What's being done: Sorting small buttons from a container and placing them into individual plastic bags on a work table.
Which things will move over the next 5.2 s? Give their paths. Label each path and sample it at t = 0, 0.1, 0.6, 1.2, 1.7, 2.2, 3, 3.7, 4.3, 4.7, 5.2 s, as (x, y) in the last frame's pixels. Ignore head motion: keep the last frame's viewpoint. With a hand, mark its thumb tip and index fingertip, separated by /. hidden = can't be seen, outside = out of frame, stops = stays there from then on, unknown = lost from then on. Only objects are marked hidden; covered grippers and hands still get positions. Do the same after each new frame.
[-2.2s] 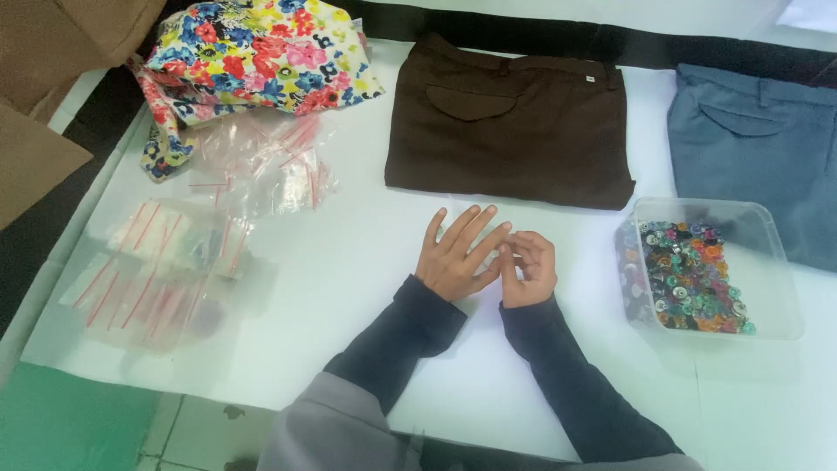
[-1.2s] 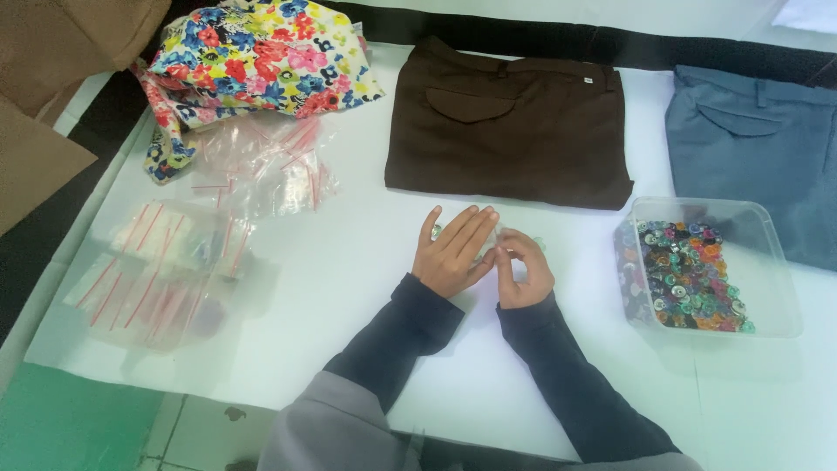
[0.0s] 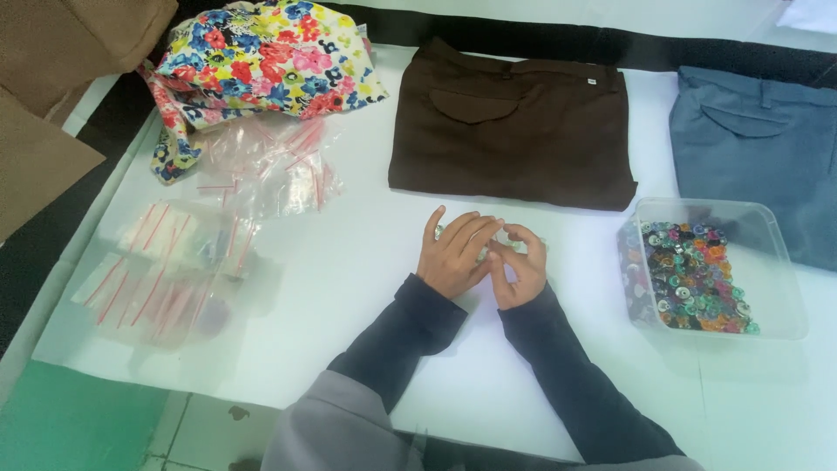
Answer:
small clear zip bag: (489, 241) (490, 241) (495, 218) (493, 239) (498, 239) (467, 221) (483, 241) (447, 215) (459, 224) (484, 240) (472, 234)
small greenish button: hidden hidden hidden hidden hidden (481, 255) (514, 244) hidden hidden hidden hidden
left hand: (499, 247)/(500, 221) (497, 247)/(497, 226) (507, 249)/(505, 224) (503, 250)/(504, 221) (513, 255)/(511, 225) (487, 230)/(477, 201) (501, 252)/(497, 213) (471, 215)/(443, 183) (486, 235)/(453, 190) (503, 250)/(501, 217) (499, 242)/(475, 199)
right hand: (489, 246)/(483, 238) (486, 248)/(484, 239) (515, 250)/(500, 231) (488, 250)/(486, 244) (501, 246)/(488, 241) (508, 247)/(506, 231) (513, 240)/(517, 246) (496, 259)/(489, 251) (517, 240)/(523, 239) (527, 242)/(528, 244) (525, 249)/(516, 232)

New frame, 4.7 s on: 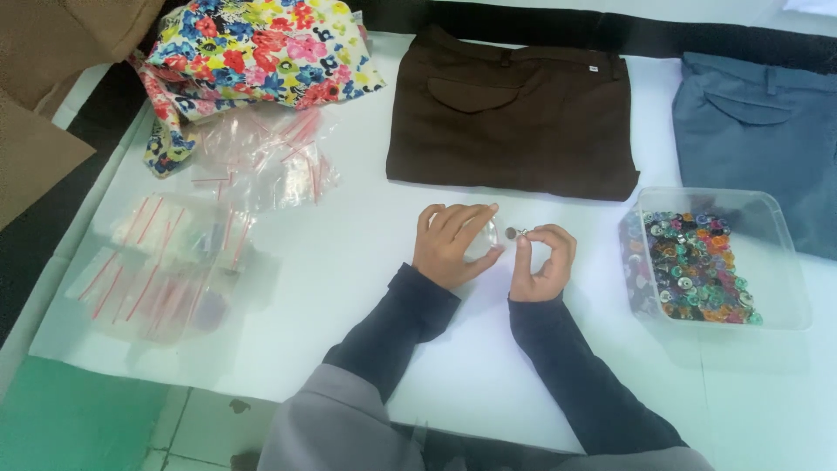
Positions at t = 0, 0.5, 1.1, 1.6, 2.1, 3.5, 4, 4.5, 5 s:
small clear zip bag: (481, 233) (469, 227) (444, 214) (477, 235) (436, 202) (466, 223) (456, 218) (476, 229) (477, 231)
small pale green button: (540, 235) (540, 235) (540, 235) (540, 235) (540, 235) (540, 235) (532, 231) (525, 227) hidden
left hand: (501, 243)/(498, 209) (496, 235)/(472, 191) (476, 213)/(434, 174) (506, 253)/(493, 204) (463, 202)/(421, 167) (497, 230)/(467, 188) (489, 221)/(456, 187) (502, 239)/(484, 200) (504, 242)/(485, 200)
right hand: (525, 234)/(526, 236) (523, 242)/(514, 225) (489, 242)/(492, 214) (491, 253)/(490, 221) (498, 240)/(498, 210) (521, 233)/(538, 209) (500, 242)/(504, 218) (530, 234)/(534, 215) (510, 241)/(520, 214)

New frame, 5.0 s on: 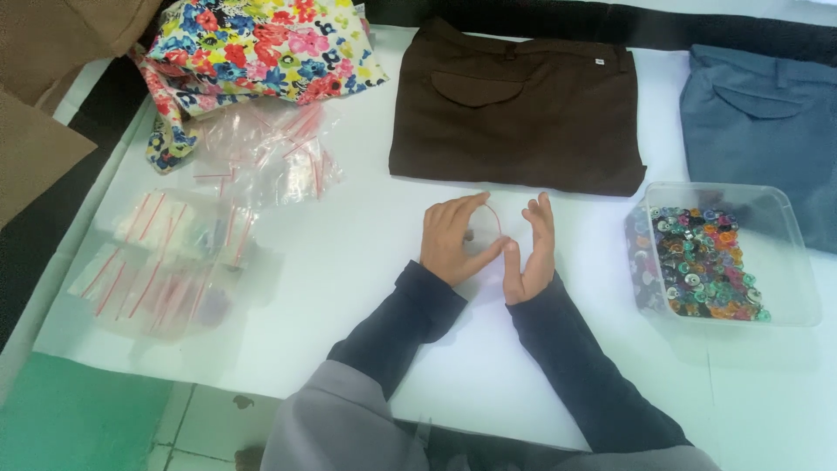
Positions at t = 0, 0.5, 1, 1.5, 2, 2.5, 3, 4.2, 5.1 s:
small clear zip bag: (480, 229) (403, 192) (439, 206) (476, 222) (467, 216) (426, 196) (437, 200) (486, 217) (470, 191)
small greenish button: hidden (459, 218) (499, 197) (492, 208) hidden hidden hidden hidden hidden
small greenish button: hidden (438, 220) hidden hidden hidden hidden (487, 205) hidden hidden
left hand: (508, 240)/(489, 197) (428, 186)/(386, 161) (469, 205)/(433, 170) (490, 229)/(491, 192) (483, 222)/(468, 178) (455, 197)/(406, 164) (468, 199)/(429, 164) (483, 225)/(462, 174) (473, 207)/(474, 207)
right hand: (514, 239)/(524, 211) (444, 262)/(446, 223) (496, 199)/(493, 190) (494, 208)/(497, 203) (478, 216)/(487, 196) (443, 248)/(437, 217) (487, 210)/(480, 204) (514, 197)/(498, 207) (488, 206)/(489, 201)

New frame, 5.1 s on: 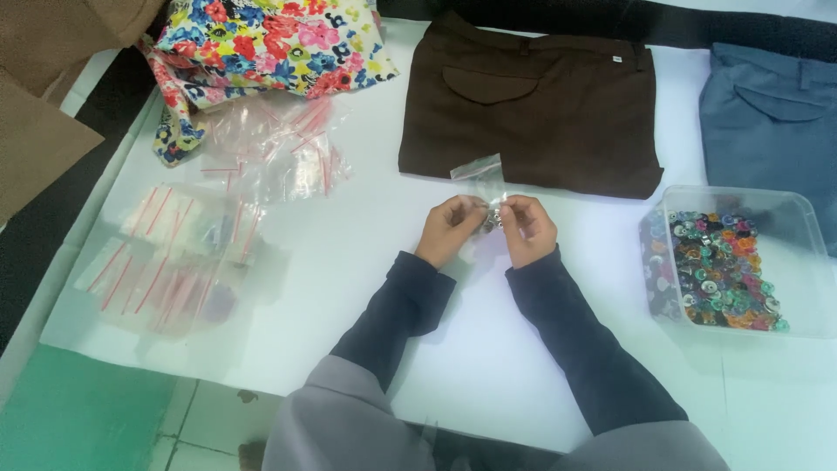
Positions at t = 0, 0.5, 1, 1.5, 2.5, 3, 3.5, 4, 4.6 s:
small clear zip bag: (483, 192) (488, 196) (495, 192) (497, 192) (493, 192) (486, 212) (481, 210) (490, 215) (496, 227)
right hand: (502, 208)/(503, 203) (505, 208)/(503, 203) (507, 208)/(505, 200) (507, 208)/(506, 199) (493, 216)/(501, 206) (495, 221)/(493, 219) (499, 213)/(500, 206) (498, 214)/(492, 212) (495, 232)/(490, 216)

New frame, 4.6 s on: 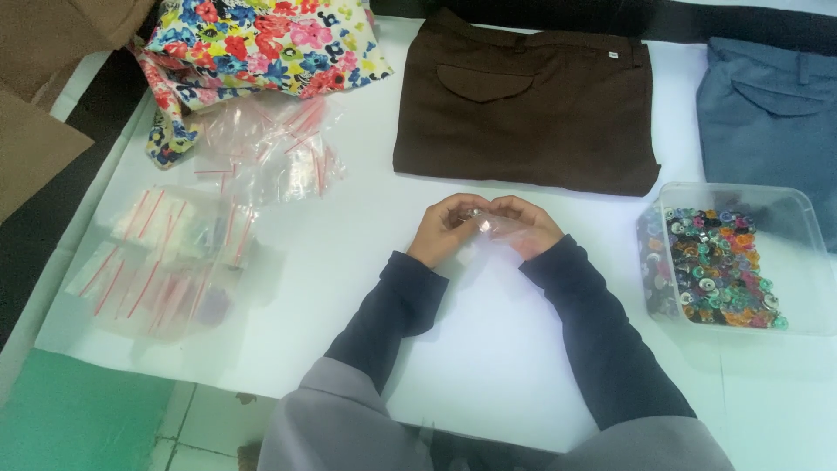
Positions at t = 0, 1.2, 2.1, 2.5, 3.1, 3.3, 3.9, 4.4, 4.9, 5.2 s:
small clear zip bag: (492, 225) (488, 215) (475, 203) (478, 204) (478, 206) (488, 203) (490, 227) (478, 208) (468, 199) (466, 199)
left hand: (483, 220)/(489, 201) (482, 221)/(479, 204) (484, 227)/(482, 218) (493, 224)/(490, 227) (492, 227)/(488, 223) (482, 217)/(487, 209) (492, 237)/(492, 225) (484, 213)/(486, 204) (486, 215)/(484, 196) (480, 216)/(480, 204)
right hand: (491, 230)/(485, 214) (488, 208)/(484, 202) (490, 219)/(488, 213) (494, 218)/(490, 214) (498, 214)/(496, 212) (502, 214)/(504, 210) (492, 218)/(490, 212) (495, 212)/(489, 208) (492, 220)/(491, 201) (488, 222)/(489, 202)

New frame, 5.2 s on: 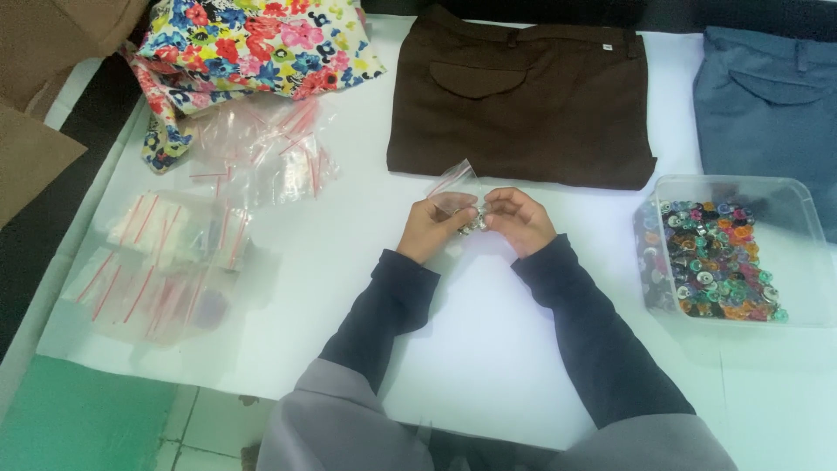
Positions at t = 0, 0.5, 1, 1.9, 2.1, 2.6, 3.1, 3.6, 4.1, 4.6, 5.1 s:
small clear zip bag: (460, 198) (472, 217) (463, 208) (464, 210) (467, 207) (466, 208) (470, 208) (471, 211) (489, 197) (491, 206) (501, 195)
left hand: (475, 214)/(475, 202) (483, 222)/(477, 199) (476, 226)/(464, 225) (478, 217)/(471, 220) (478, 217)/(476, 214) (484, 214)/(479, 206) (488, 213)/(481, 211) (479, 208)/(475, 201) (490, 228)/(487, 214) (484, 231)/(476, 200) (484, 224)/(482, 210)
right hand: (484, 220)/(484, 200) (487, 220)/(483, 213) (482, 216)/(477, 215) (483, 218)/(482, 213) (483, 218)/(484, 213) (487, 216)/(486, 210) (486, 218)/(482, 217) (488, 216)/(484, 198) (489, 210)/(490, 201) (486, 213)/(487, 202) (494, 206)/(495, 202)

